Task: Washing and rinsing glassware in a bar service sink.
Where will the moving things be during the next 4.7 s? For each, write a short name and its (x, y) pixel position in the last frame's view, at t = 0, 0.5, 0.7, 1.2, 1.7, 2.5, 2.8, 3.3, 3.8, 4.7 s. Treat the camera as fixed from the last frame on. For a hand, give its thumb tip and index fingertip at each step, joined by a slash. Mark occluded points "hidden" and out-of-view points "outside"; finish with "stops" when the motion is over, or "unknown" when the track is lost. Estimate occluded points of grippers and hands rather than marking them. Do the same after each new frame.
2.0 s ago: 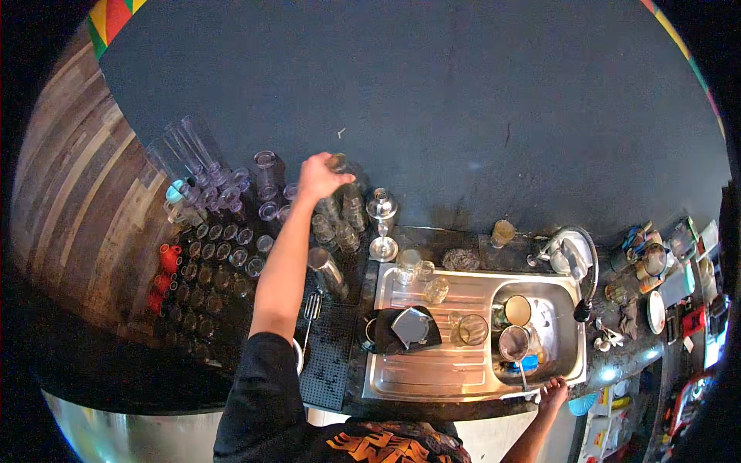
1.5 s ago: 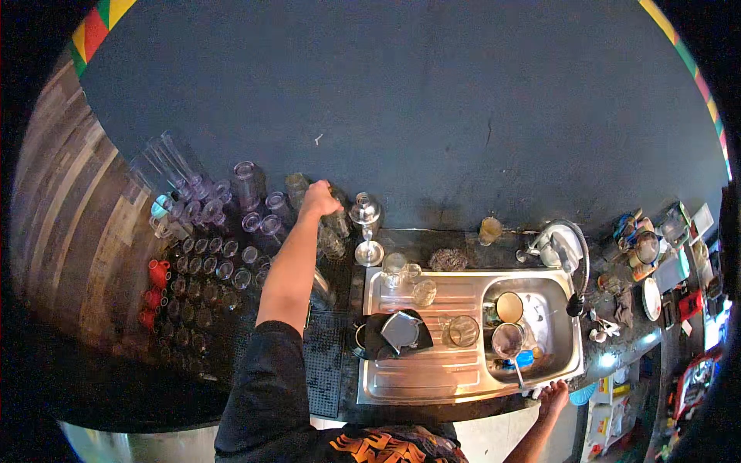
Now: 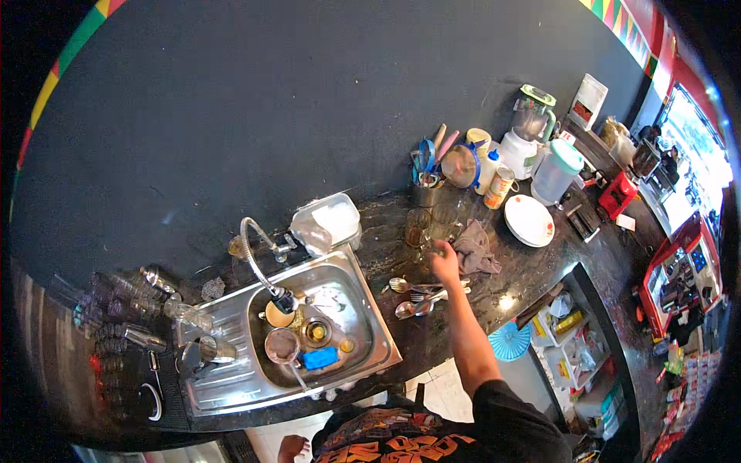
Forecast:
clear glass mug with handle: (421, 231) (381, 261) (340, 308) (297, 334) (301, 332) (307, 328) (308, 326) (322, 324) stops
chrome faucet handle: (288, 242) (288, 242) (288, 242) (288, 242) (291, 253) (280, 256) stops
left hand: (304, 437)/(309, 441) (316, 448)/(323, 451) (296, 409)/(298, 409) (314, 354)/(304, 332) (323, 345)/(305, 330) (320, 328)/(312, 313) (333, 336)/(310, 315) (314, 341)/(309, 324) (307, 343)/(300, 327) (308, 316)/(322, 313)
right hand: (433, 249)/(437, 245) (394, 271)/(399, 278) (363, 316)/(367, 323) (332, 310)/(323, 305) (293, 268)/(294, 262) (291, 305)/(286, 289) (343, 302)/(337, 307) (347, 311)/(349, 325) (334, 305)/(339, 315) (323, 310)/(323, 317)

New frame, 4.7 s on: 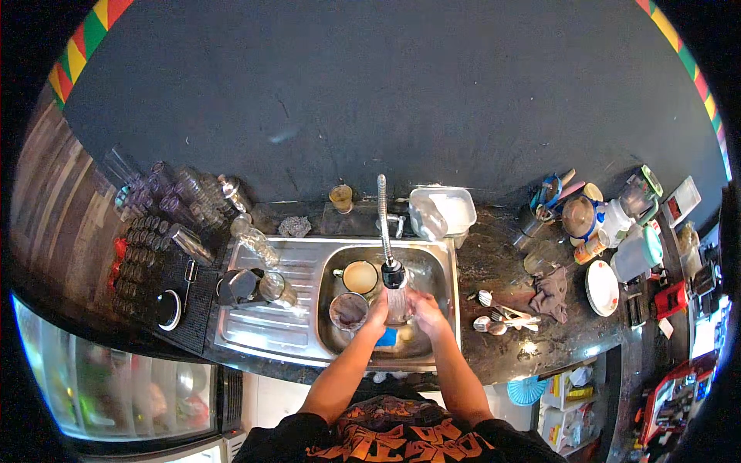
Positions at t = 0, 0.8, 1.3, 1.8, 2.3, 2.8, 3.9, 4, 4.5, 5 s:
left hand: (384, 289)/(398, 291) (391, 297)/(384, 295) (379, 296)/(383, 303) (377, 305)/(381, 301) (364, 302)/(371, 295) (365, 302)/(372, 295) (387, 291)/(393, 295) (392, 294)/(400, 299) (393, 290)/(390, 284) (413, 322)/(406, 294)
right hand: (408, 291)/(404, 298) (405, 288)/(395, 303) (398, 308)/(398, 306) (394, 324)/(405, 295) (395, 315)/(402, 295) (394, 316)/(398, 299) (416, 288)/(401, 292) (415, 291)/(407, 290) (414, 287)/(412, 287) (422, 288)/(408, 287)

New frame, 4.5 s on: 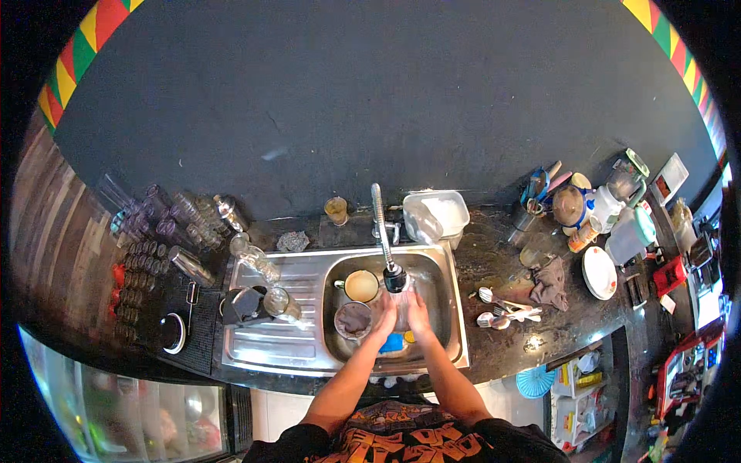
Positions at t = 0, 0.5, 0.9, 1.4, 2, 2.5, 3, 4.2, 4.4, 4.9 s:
clear glass mug with handle: (401, 307) (403, 305) (393, 316) (397, 324) (409, 333) (402, 340) (401, 326) (391, 317) (403, 321) (408, 315)
grey scrubbing sponge: (423, 221) (423, 221) (423, 221) (423, 221) (424, 208) (430, 213) (452, 235) (403, 327) (423, 299) (432, 301)
left hand: (391, 296)/(387, 291) (414, 325)/(404, 298) (382, 302)/(392, 303) (386, 316)/(404, 317) (397, 319)/(415, 322) (383, 335)/(400, 326) (378, 315)/(401, 313) (371, 303)/(402, 300) (388, 313)/(408, 311) (392, 314)/(404, 312)
right hand: (411, 291)/(409, 291) (419, 292)/(405, 292) (409, 297)/(405, 306) (378, 237)/(382, 233) (427, 211)/(424, 206) (435, 212)/(428, 210) (461, 248)/(460, 227) (406, 328)/(409, 314) (418, 299)/(423, 291) (425, 306)/(429, 296)

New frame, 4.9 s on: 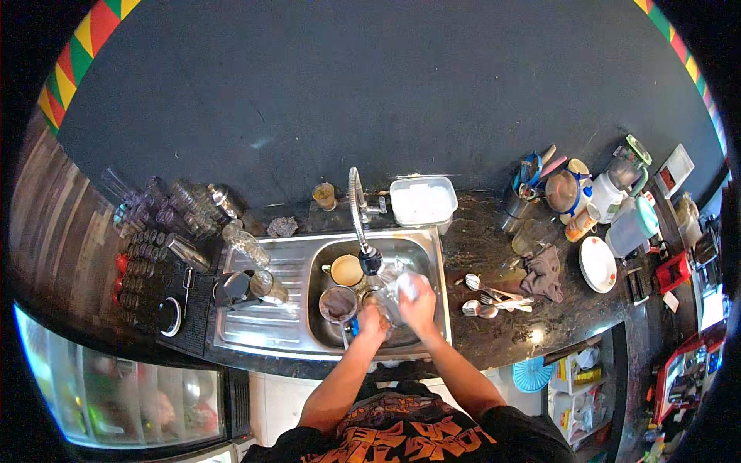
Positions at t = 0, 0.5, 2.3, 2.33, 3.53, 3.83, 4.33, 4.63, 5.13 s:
clear glass mug with handle: (390, 301) (382, 304) (371, 307) (376, 306) (392, 309) (389, 305) (382, 306) (386, 308) (382, 303)
grey scrubbing sponge: (406, 286) (390, 298) (381, 313) (391, 303) (407, 307) (409, 306) (409, 302) (413, 290) (401, 285)
left hand: (374, 300)/(386, 298) (362, 302)/(370, 300) (355, 300)/(363, 300) (357, 301)/(366, 302) (373, 298)/(379, 303) (374, 295)/(381, 292) (379, 297)/(389, 294) (381, 301)/(391, 296) (388, 296)/(384, 291)
right hand: (403, 292)/(408, 281) (390, 299)/(394, 288) (377, 313)/(381, 299) (383, 306)/(390, 294) (408, 288)/(395, 288) (408, 291)/(397, 288) (401, 297)/(417, 285) (409, 286)/(407, 281) (404, 296)/(411, 282)

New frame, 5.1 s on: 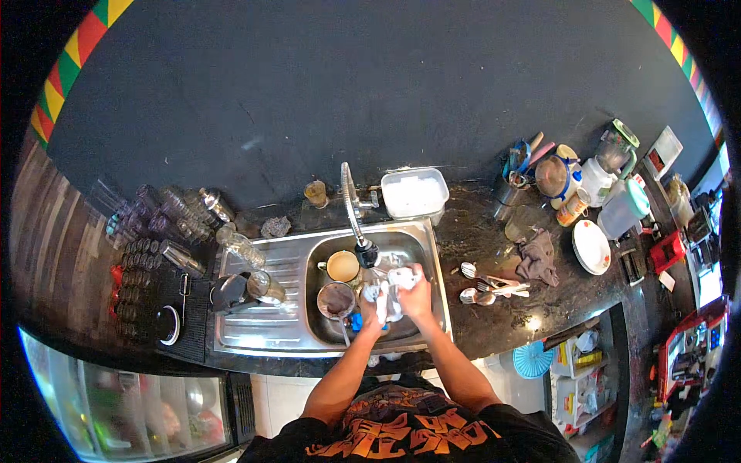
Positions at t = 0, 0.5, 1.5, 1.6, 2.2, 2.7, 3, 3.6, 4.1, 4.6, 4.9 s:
grey scrubbing sponge: (403, 278) (412, 281) (414, 277) (417, 276) (411, 279) (409, 280) (419, 266) (386, 295) (399, 294) (411, 283) (406, 289)
left hand: (390, 289)/(386, 285) (380, 288)/(386, 282) (404, 306)/(401, 288) (395, 304)/(401, 297) (394, 295)/(393, 288) (373, 286)/(379, 289) (373, 286)/(379, 288) (353, 288)/(368, 279) (349, 286)/(360, 274) (354, 295)/(363, 289) (382, 294)/(383, 299)
right hand: (407, 288)/(413, 273) (406, 288)/(406, 271) (410, 285)/(412, 271) (410, 283)/(413, 271) (407, 283)/(408, 272) (407, 283)/(406, 275) (405, 277)/(419, 259) (383, 297)/(384, 281) (401, 289)/(394, 280) (408, 290)/(405, 281) (419, 288)/(414, 278)

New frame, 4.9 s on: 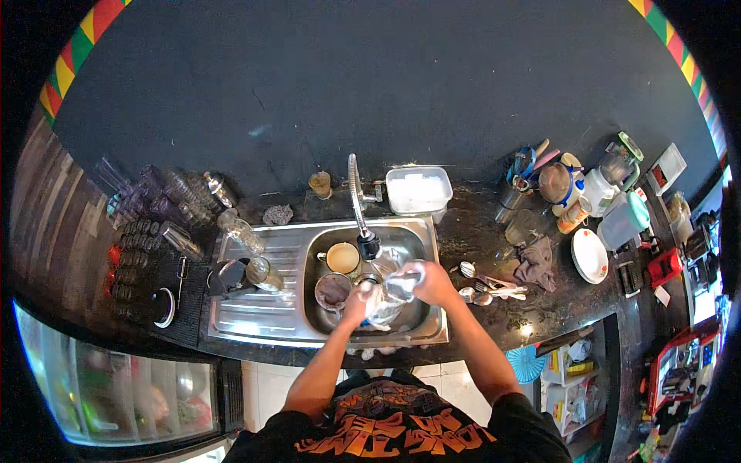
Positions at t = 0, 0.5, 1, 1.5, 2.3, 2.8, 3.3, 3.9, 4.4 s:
clear glass mug with handle: (382, 301) (380, 300) (378, 289) (380, 285) (382, 285) (381, 283) (381, 288) (382, 280) (383, 293)
grey scrubbing sponge: (403, 284) (404, 299) (391, 307) (394, 298) (392, 296) (389, 292) (394, 307) (395, 297) (396, 301)
left hand: (378, 287)/(379, 292) (388, 284)/(390, 286) (362, 270)/(377, 268) (368, 268)/(386, 265) (379, 272)/(386, 267) (375, 264)/(385, 265) (375, 273)/(379, 269) (378, 271)/(386, 265) (368, 277)/(379, 273)
right hand: (416, 283)/(411, 272) (399, 305)/(394, 301) (393, 305)/(387, 291) (396, 319)/(392, 305) (399, 301)/(399, 289) (393, 314)/(385, 299) (400, 307)/(388, 299) (391, 298)/(386, 285) (383, 308)/(382, 286)

